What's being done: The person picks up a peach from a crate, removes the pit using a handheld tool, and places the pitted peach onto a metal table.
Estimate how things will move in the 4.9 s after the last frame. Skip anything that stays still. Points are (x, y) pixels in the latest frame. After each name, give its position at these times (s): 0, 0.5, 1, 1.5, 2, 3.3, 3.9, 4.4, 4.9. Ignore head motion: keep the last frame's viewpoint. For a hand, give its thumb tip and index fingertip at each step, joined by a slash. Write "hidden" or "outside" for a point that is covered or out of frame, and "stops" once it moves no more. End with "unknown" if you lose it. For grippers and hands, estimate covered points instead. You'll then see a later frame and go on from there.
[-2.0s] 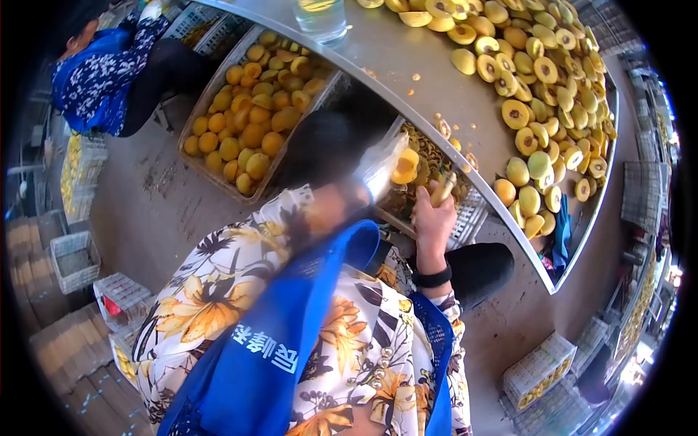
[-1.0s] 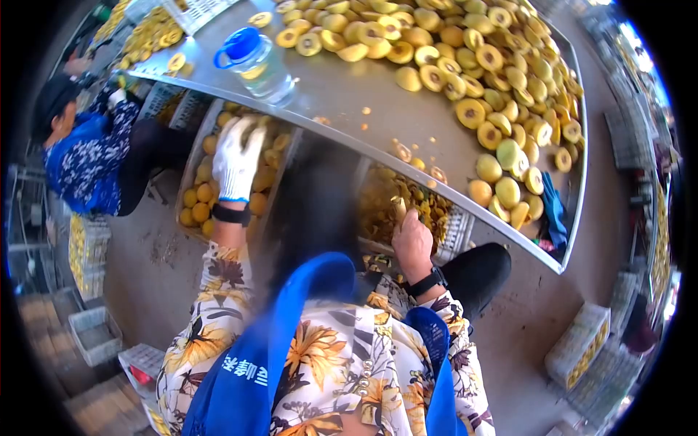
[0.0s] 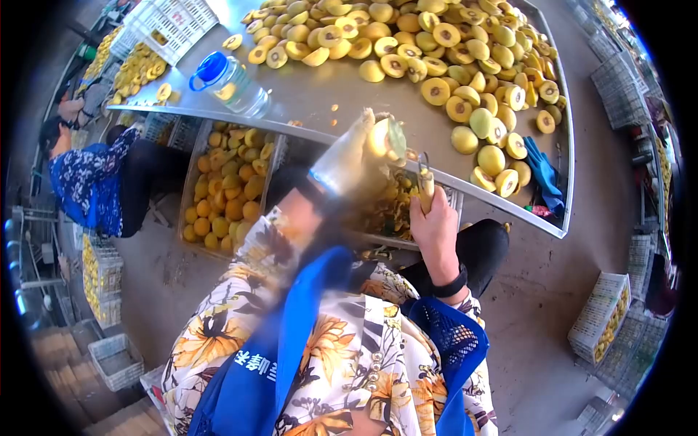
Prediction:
wooden-handled pitting tool: (425, 185) (430, 182) (386, 204) (382, 206) (389, 224) hidden (385, 188) (407, 179) (362, 208)
yellow peach half: (384, 140) (383, 183) (375, 176) (374, 178) (394, 192) hidden hidden hidden hidden
yellow peach half: (465, 140) (465, 140) (465, 140) (465, 140) (465, 140) hidden (360, 139) (354, 181) (359, 179)
left hand: (367, 114)/(398, 125) (368, 153)/(387, 163) (357, 151)/(373, 160) (363, 153)/(377, 159) (390, 166)/(395, 173) (452, 161)/(458, 150) (347, 120)/(361, 128) (337, 164)/(352, 159) (331, 160)/(348, 162)
right hand: (415, 199)/(426, 196) (409, 191)/(420, 189) (377, 218)/(391, 216) (375, 226)/(384, 218) (376, 237)/(375, 235) (365, 269)/(372, 271) (373, 206)/(387, 196) (391, 186)/(406, 187) (353, 224)/(367, 224)

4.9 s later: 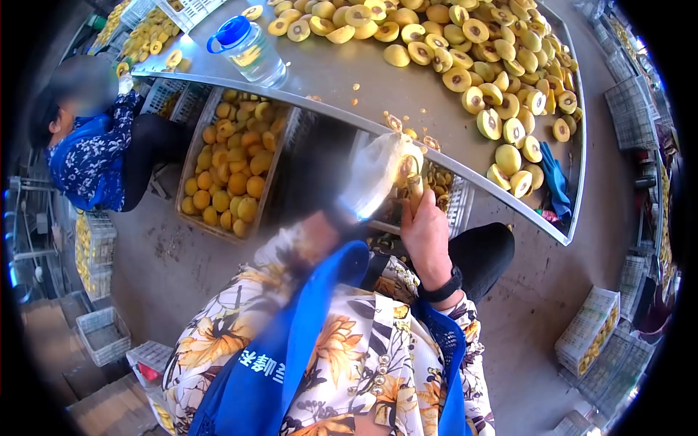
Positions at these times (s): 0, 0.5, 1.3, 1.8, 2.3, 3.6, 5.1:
wooden-handled pitting tool: (416, 190) (406, 198) (404, 202) (407, 203) (452, 224) (435, 189) (402, 204)
yellow peach half: (409, 161) (410, 167) (415, 181) hidden hidden hidden hidden
yellow peach half: (490, 123) (490, 123) (490, 123) (490, 123) hidden (429, 193) (400, 184)
left hand: (397, 138)/(410, 143) (407, 154)/(410, 142) (413, 150)/(419, 152) (282, 111)/(274, 110) (499, 132)/(494, 125) (418, 182)/(428, 180) (401, 153)/(413, 163)
right hand: (405, 204)/(418, 205) (398, 214)/(408, 211) (391, 222)/(391, 219) (395, 214)/(400, 218) (442, 232)/(444, 232) (427, 198)/(427, 188) (388, 217)/(397, 211)

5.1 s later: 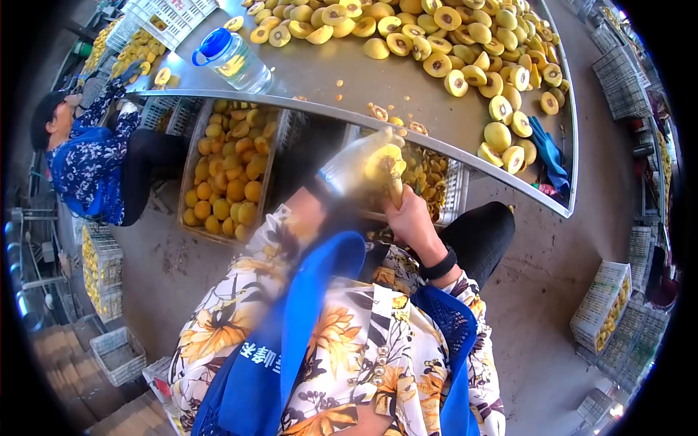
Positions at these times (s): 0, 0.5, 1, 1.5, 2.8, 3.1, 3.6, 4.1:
wooden-handled pitting tool: (395, 187) (387, 188) (383, 183) (384, 184) (392, 173) (409, 179) (485, 154) (408, 171)
yellow peach half: (456, 83) (456, 83) (456, 83) (456, 83) (456, 83) (456, 83) (464, 132) (399, 146)
left hand: (387, 137)/(401, 145) (389, 146)/(396, 148) (388, 135)/(391, 135) (386, 132)/(395, 146) (243, 103)/(233, 104) (451, 71)/(442, 65) (469, 118)/(462, 105) (384, 117)/(395, 124)
right hand: (383, 201)/(392, 196) (378, 200)/(385, 197) (376, 196)/(377, 196) (371, 205)/(371, 203) (377, 184)/(381, 190) (398, 192)/(405, 197) (456, 156)/(470, 150) (399, 182)/(412, 178)

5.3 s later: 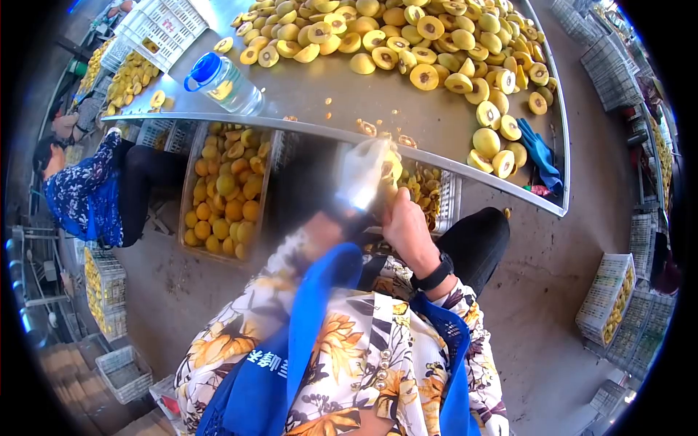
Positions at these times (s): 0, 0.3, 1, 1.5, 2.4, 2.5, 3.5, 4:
wooden-handled pitting tool: (390, 193) (386, 199) (376, 188) (392, 182) (420, 171) (410, 188) (396, 195) (393, 199)
yellow peach half: (390, 167) (389, 168) (249, 164) hidden hidden hidden hidden hidden
yellow peach half: (480, 162) (480, 162) (480, 162) (487, 173) (393, 171) (394, 163) (400, 167) (399, 173)
left hand: (383, 141)/(391, 146) (387, 143)/(392, 151) (240, 144)/(248, 147) (502, 176)/(488, 162) (392, 146)/(406, 148) (387, 156)/(387, 137) (395, 145)/(403, 146) (393, 145)/(401, 153)
right hand: (386, 210)/(396, 205) (373, 215)/(379, 204) (368, 202)/(368, 204) (411, 229)/(415, 227) (411, 182)/(420, 168) (404, 197)/(413, 190) (390, 211)/(397, 204) (383, 214)/(384, 212)

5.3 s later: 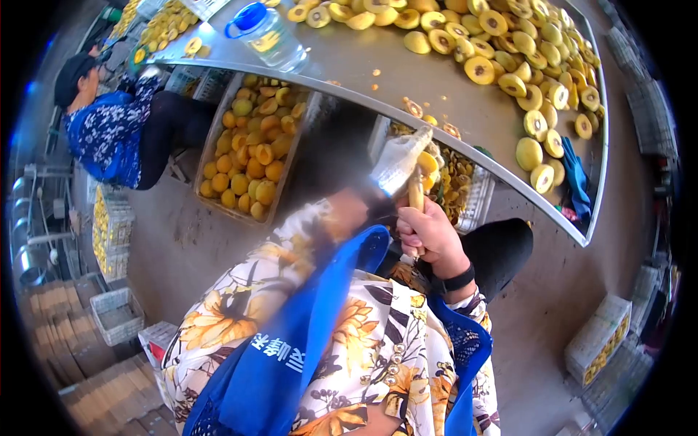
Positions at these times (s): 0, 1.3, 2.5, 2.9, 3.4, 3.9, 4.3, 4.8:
wooden-handled pitting tool: (416, 194) (395, 181) (505, 219) (456, 172) (454, 185) (437, 190) (455, 186) (439, 164)
yellow peach half: (428, 167) (387, 139) hidden hidden hidden hidden hidden hidden
yellow peach half: (529, 153) (529, 153) (512, 149) (437, 139) (436, 158) (434, 162) (420, 165) (428, 146)
left hand: (429, 131)/(435, 151) (374, 108)/(392, 125) (526, 147)/(523, 141) (431, 100)/(453, 124) (434, 127)/(449, 136) (441, 140)/(451, 146) (434, 130)/(446, 155) (416, 126)/(428, 121)
right hand: (402, 212)/(402, 205) (379, 190)/(381, 186) (492, 217)/(500, 213) (446, 184)/(459, 185) (442, 196)/(455, 194) (426, 210)/(438, 204) (439, 191)/(448, 184) (429, 168)/(434, 173)

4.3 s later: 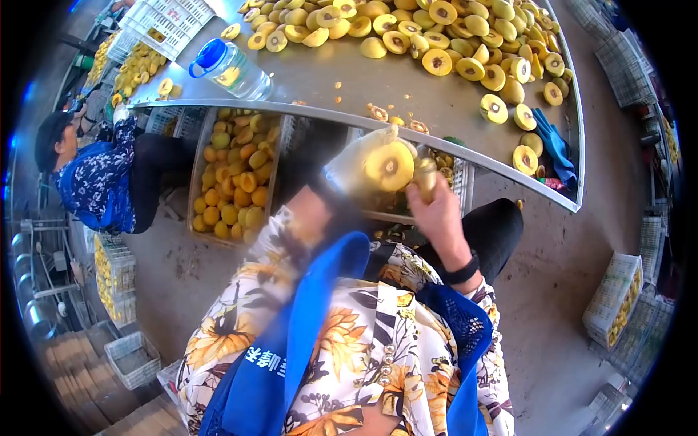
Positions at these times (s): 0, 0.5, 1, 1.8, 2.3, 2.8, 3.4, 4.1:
wooden-handled pitting tool: (425, 180) (408, 162) (405, 176) (395, 188) (385, 189) (379, 183) (415, 180) (494, 155)
yellow peach half: (389, 166) (393, 147) (394, 155) (396, 165) (391, 165) (344, 147) hidden hidden
yellow peach half: (494, 109) (494, 109) (494, 109) (494, 109) (494, 109) (494, 109) (494, 109) (467, 141)
left hand: (393, 131)/(411, 151) (376, 130)/(389, 123) (375, 129)/(397, 132) (383, 138)/(396, 144) (378, 136)/(386, 144) (331, 128)/(349, 137) (441, 86)/(433, 63) (468, 159)/(477, 115)
right hand: (410, 188)/(419, 179) (398, 167)/(405, 171) (391, 190)/(404, 189) (380, 205)/(383, 205) (375, 207)/(374, 202) (371, 198)/(370, 195) (407, 197)/(412, 199) (480, 152)/(468, 149)

